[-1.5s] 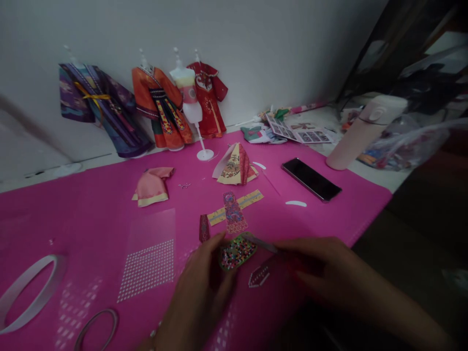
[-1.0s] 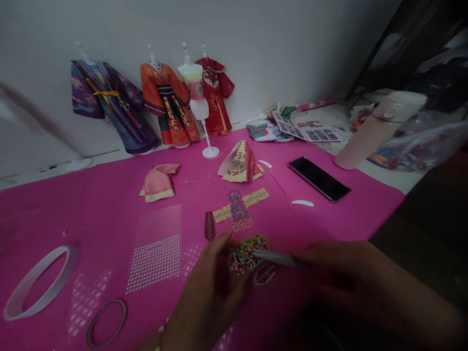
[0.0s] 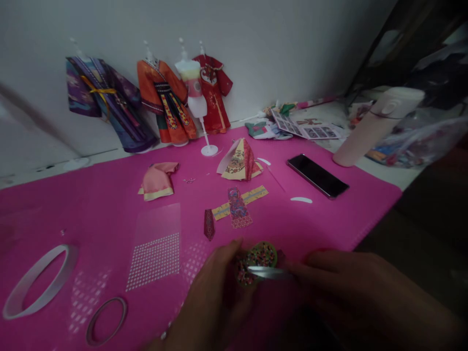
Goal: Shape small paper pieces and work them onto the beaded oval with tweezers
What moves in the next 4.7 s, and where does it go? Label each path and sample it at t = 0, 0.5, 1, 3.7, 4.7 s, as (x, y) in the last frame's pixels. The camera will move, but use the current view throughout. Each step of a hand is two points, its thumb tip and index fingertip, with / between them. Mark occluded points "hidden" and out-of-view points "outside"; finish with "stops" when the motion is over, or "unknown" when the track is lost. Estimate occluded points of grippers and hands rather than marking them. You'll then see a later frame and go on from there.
right hand: (312, 288)/(284, 282) (312, 288)/(291, 287) (312, 289)/(296, 296) (312, 287)/(292, 291) unknown

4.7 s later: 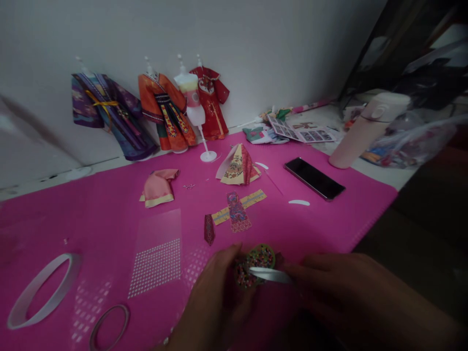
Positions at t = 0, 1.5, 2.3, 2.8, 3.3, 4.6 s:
green oval with multicolored beads: (255, 264) (236, 244) stops
silver scissor-like tweezers: hidden (273, 254) (268, 265) (266, 272) (268, 264) (271, 266)
left hand: (242, 280)/(240, 246) (228, 256)/(225, 228) (236, 256)/(239, 256) (248, 263)/(237, 278) (240, 252)/(228, 268) (243, 258)/(233, 278)

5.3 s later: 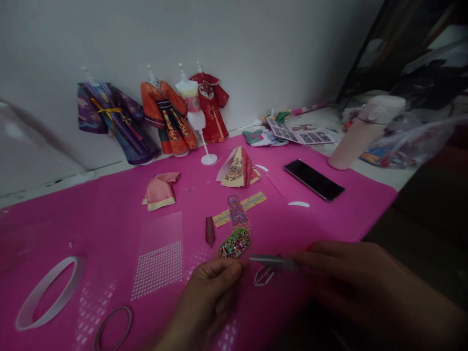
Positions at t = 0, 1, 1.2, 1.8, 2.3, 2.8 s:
silver scissor-like tweezers: (275, 261) (267, 271) stops
right hand: (316, 286)/(287, 267) (312, 289)/(278, 268) (313, 291)/(280, 273) stops

